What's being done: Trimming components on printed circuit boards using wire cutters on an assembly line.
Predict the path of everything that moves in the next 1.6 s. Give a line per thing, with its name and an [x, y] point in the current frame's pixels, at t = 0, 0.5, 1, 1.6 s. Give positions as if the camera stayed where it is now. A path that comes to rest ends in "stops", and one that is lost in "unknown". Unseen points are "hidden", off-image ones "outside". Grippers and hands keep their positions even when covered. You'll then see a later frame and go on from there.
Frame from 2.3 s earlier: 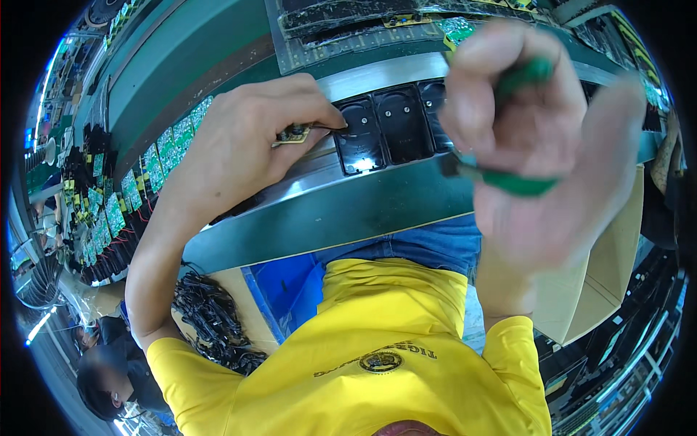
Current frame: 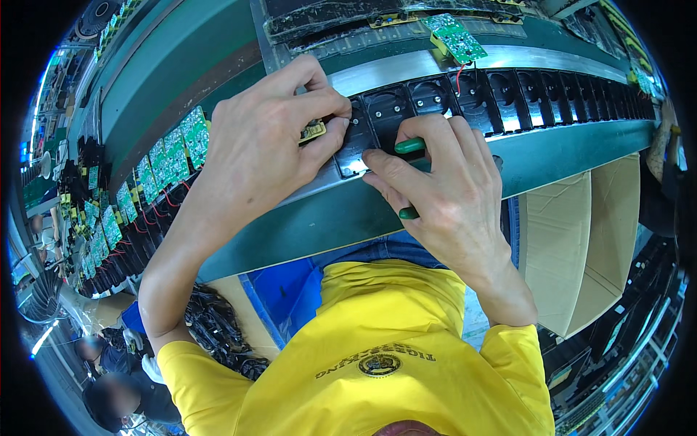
green-handled wire cutters: [425, 174] [425, 174] [426, 173] [402, 84]
small circuit board with yellow component: [311, 131] [313, 128] [328, 126] [331, 128]

